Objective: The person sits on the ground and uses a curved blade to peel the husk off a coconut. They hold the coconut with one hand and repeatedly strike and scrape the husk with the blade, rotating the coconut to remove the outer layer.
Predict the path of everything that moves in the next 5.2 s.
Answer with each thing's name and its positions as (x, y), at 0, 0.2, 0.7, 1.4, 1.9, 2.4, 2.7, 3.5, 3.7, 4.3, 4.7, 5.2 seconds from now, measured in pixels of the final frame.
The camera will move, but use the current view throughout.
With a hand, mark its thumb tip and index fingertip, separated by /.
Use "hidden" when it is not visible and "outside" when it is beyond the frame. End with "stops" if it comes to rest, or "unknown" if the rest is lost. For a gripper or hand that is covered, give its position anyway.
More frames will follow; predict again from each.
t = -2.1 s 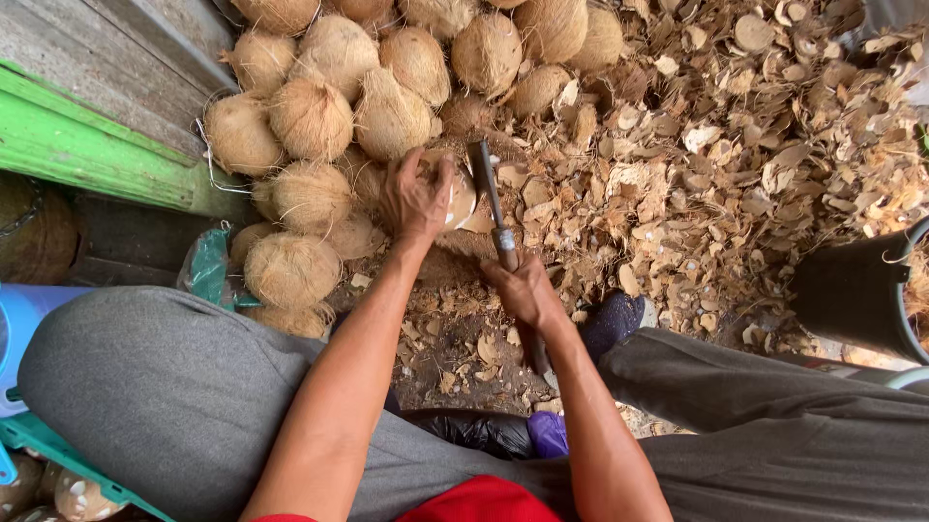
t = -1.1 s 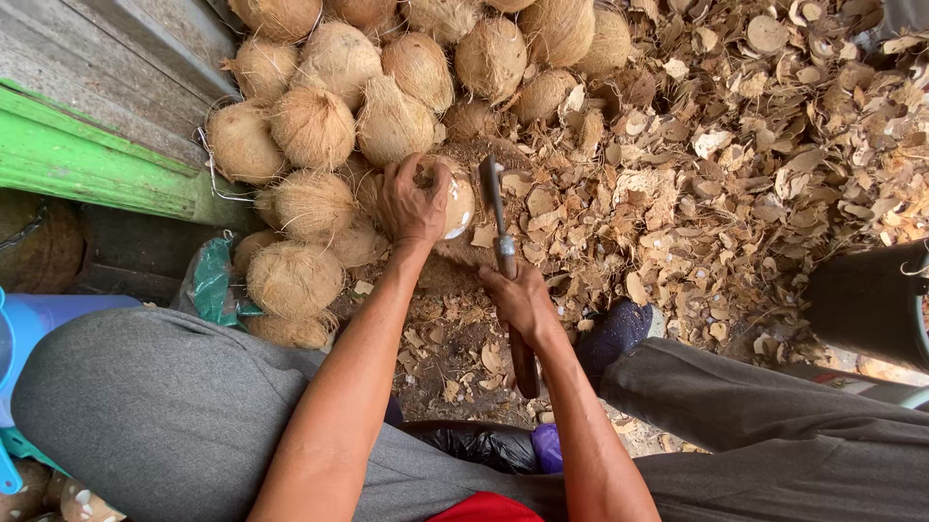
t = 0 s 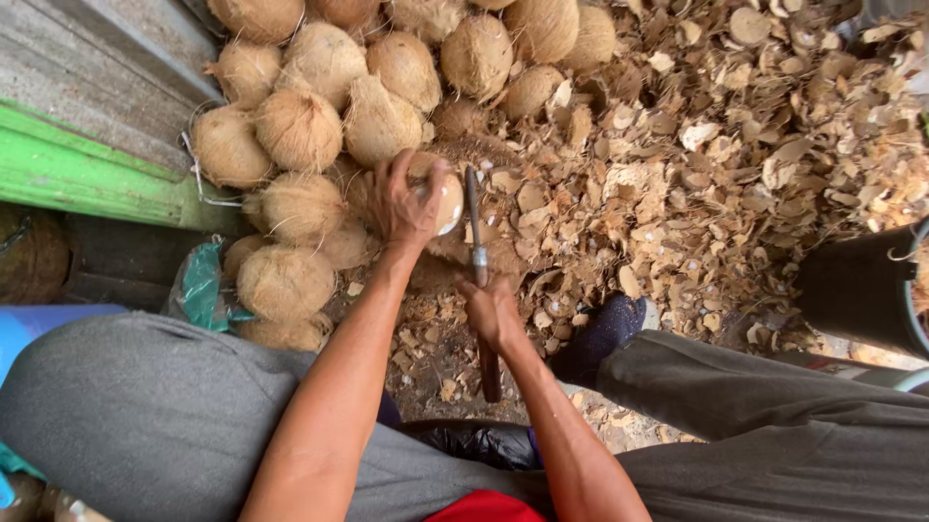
wooden-handled machete: (480, 262) (488, 253) (505, 260) (511, 246) (500, 251) (529, 232) (493, 249) (501, 254) (576, 233) (502, 258) (491, 251) (497, 244)
left hand: (445, 162)/(416, 149) (441, 162)/(407, 150) (449, 167)/(414, 166) (447, 165)/(419, 167) (443, 160)/(414, 158) (436, 162)/(418, 160) (431, 166)/(419, 165) (459, 195)/(401, 169) (461, 213)/(427, 168) (432, 153)/(421, 160) (442, 163)/(422, 160) (445, 161)/(428, 158)
right hand: (465, 277)/(464, 287) (465, 274)/(474, 292) (490, 268)/(499, 285) (494, 265)/(505, 282) (483, 261)/(495, 278) (490, 256)/(499, 281) (475, 266)/(490, 284) (484, 271)/(491, 274) (543, 245)/(550, 255) (482, 264)/(496, 287) (470, 264)/(488, 294) (477, 253)/(489, 283)

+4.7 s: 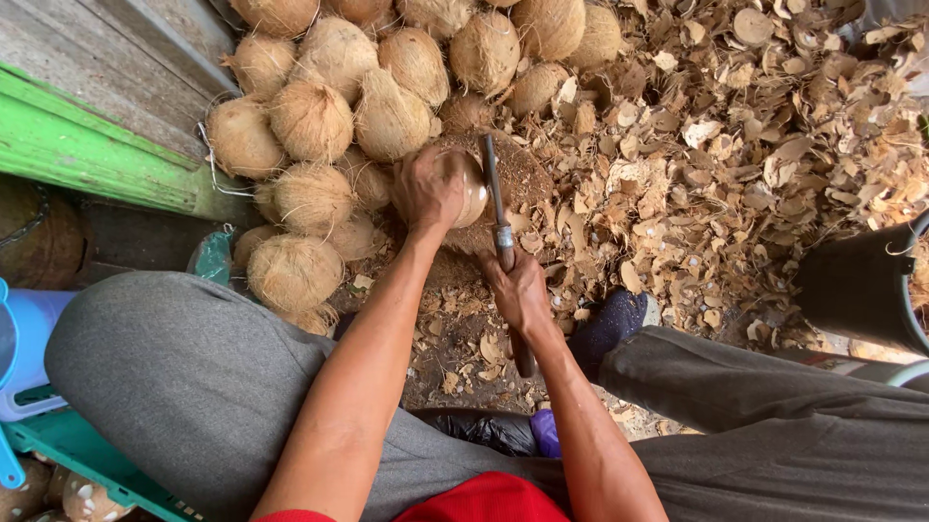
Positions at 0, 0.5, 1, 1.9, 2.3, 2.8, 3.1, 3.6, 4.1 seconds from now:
wooden-handled machete: (505, 241) (510, 235) (501, 248) (526, 238) (514, 243) (519, 251) (525, 236) (534, 221) (504, 235)
left hand: (458, 155)/(437, 152) (460, 153)/(443, 150) (450, 150)/(437, 146) (486, 188)/(452, 147) (464, 152)/(432, 151) (464, 151)/(440, 159) (448, 151)/(420, 145) (441, 135)/(432, 158) (450, 138)/(434, 166)
right hand: (484, 253)/(500, 283) (490, 243)/(501, 273) (484, 258)/(489, 275) (500, 250)/(510, 272) (492, 250)/(510, 274) (498, 259)/(508, 260) (503, 246)/(515, 263) (503, 242)/(513, 267) (480, 258)/(495, 282)

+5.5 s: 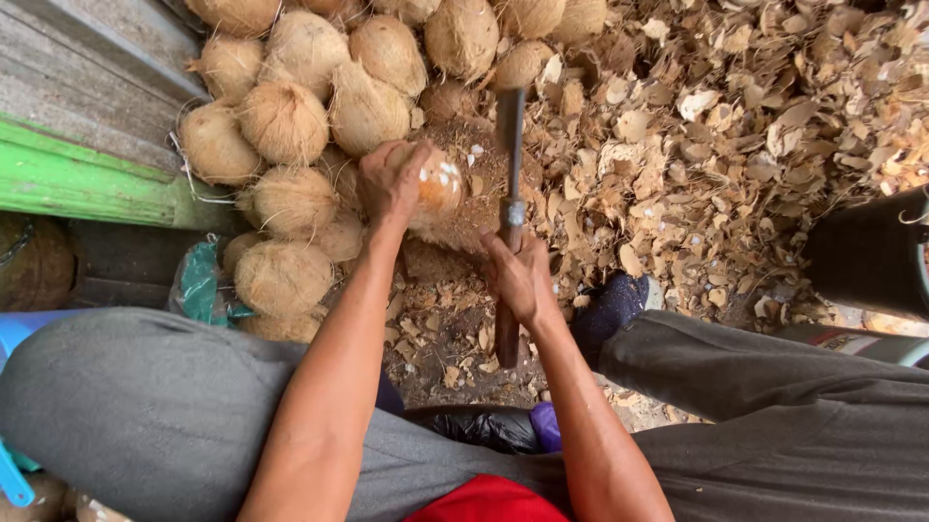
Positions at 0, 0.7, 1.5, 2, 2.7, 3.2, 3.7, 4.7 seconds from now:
wooden-handled machete: (512, 216) (488, 231) (492, 234) (474, 228) (480, 231) (502, 235) (474, 232) (516, 223)
left hand: (426, 134)/(417, 169) (421, 134)/(397, 148) (403, 135)/(404, 169) (409, 138)/(403, 160) (415, 126)/(396, 143) (449, 167)/(413, 145) (418, 146)/(414, 164) (419, 145)/(416, 171)
right hand: (489, 235)/(499, 260) (461, 247)/(472, 266) (468, 251)/(480, 275) (451, 254)/(464, 270) (455, 253)/(462, 273) (492, 250)/(501, 263) (455, 248)/(463, 277) (477, 242)/(490, 273)

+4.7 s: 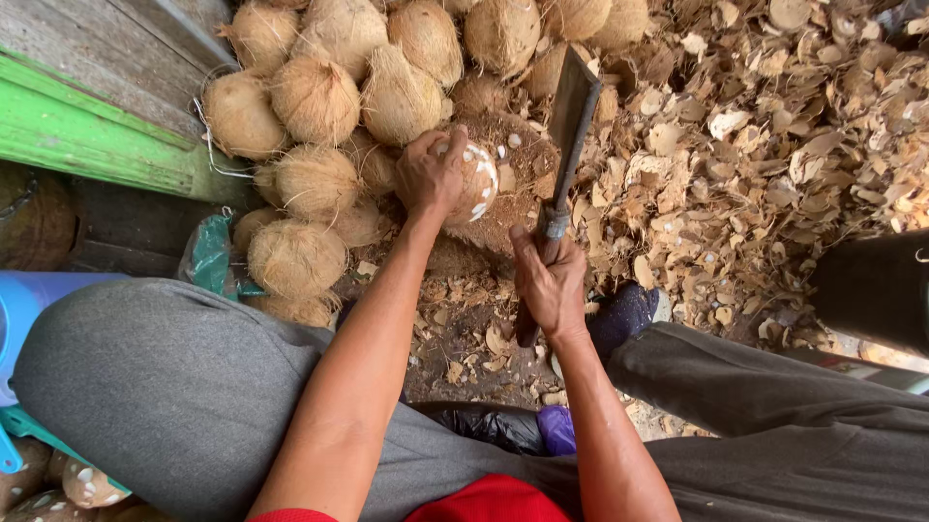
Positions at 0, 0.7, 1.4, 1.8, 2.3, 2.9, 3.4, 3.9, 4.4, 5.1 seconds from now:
wooden-handled machete: (555, 222) (547, 211) (509, 226) (526, 217) (515, 234) (529, 224) (514, 229) (541, 217) (513, 236) (535, 218)
left hand: (457, 132)/(449, 159) (461, 128)/(438, 126) (467, 136)/(440, 126) (468, 148)/(446, 136) (492, 160)/(434, 120) (469, 136)/(443, 137) (474, 140)/(446, 139) (477, 134)/(444, 126) (462, 125)/(425, 134) (466, 132)/(424, 136)
right hand: (513, 238)/(521, 270) (512, 228)/(519, 254) (481, 238)/(495, 263) (499, 237)/(506, 254) (489, 253)/(500, 267) (503, 237)/(514, 262) (495, 240)/(492, 264) (518, 231)/(531, 259) (488, 242)/(502, 270) (507, 230)/(517, 259)

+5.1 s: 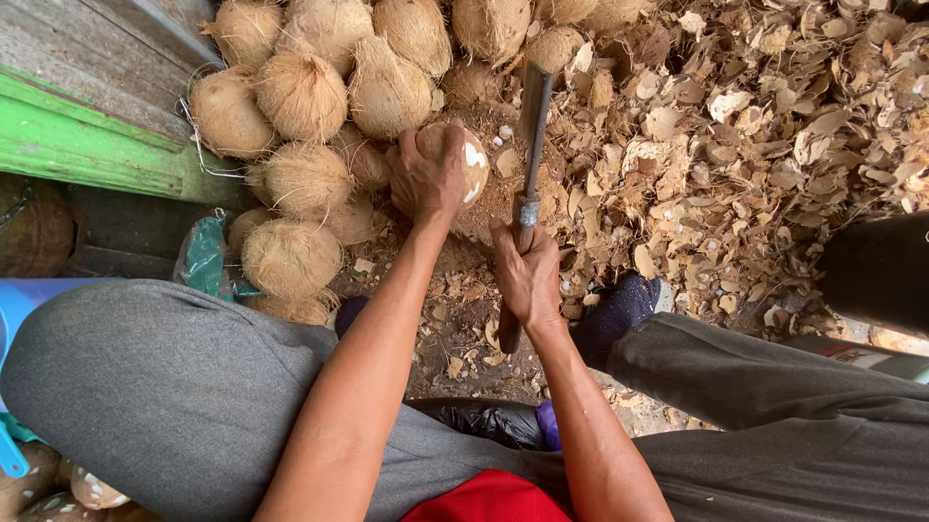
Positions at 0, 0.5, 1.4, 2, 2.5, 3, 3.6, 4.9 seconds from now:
wooden-handled machete: (527, 212) (512, 225) (537, 216) (506, 227) (536, 219) (509, 231) (501, 235) (517, 228)
left hand: (456, 127)/(415, 132) (465, 136)/(429, 131) (462, 137)/(443, 136) (449, 128)/(445, 154) (497, 167)/(432, 107) (453, 124)/(431, 136) (459, 107)/(416, 109) (461, 95)/(439, 129)
right hand: (500, 225)/(510, 253) (489, 240)/(509, 264) (511, 230)/(523, 257) (491, 234)/(501, 260) (508, 233)/(519, 256) (490, 245)/(510, 269) (487, 242)/(502, 270) (499, 228)/(506, 252)

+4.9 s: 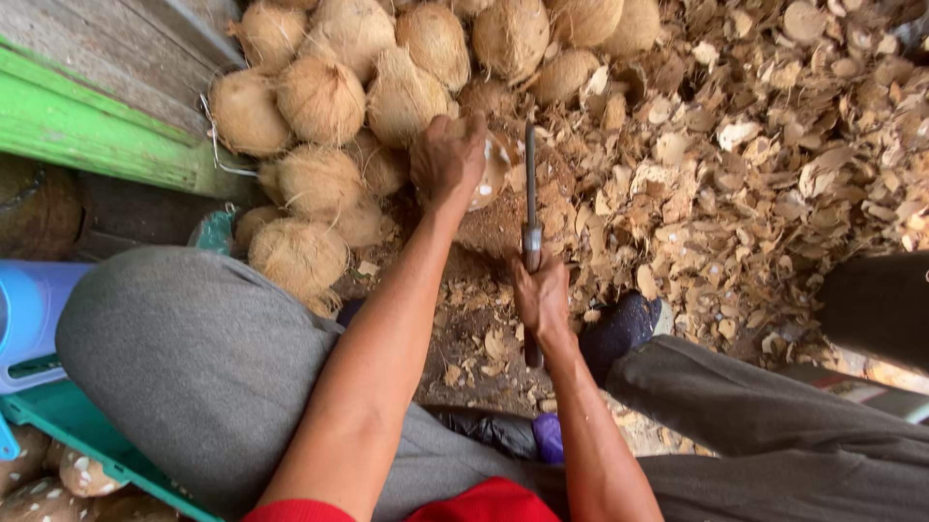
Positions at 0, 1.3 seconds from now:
partly shelled coconut with white spots: (466, 168) (440, 184)
wooden-handled machete: (531, 241) (502, 243)
left hand: (482, 108)/(458, 140) (437, 143)/(415, 160)
right hand: (514, 240)/(518, 264) (483, 255)/(491, 280)

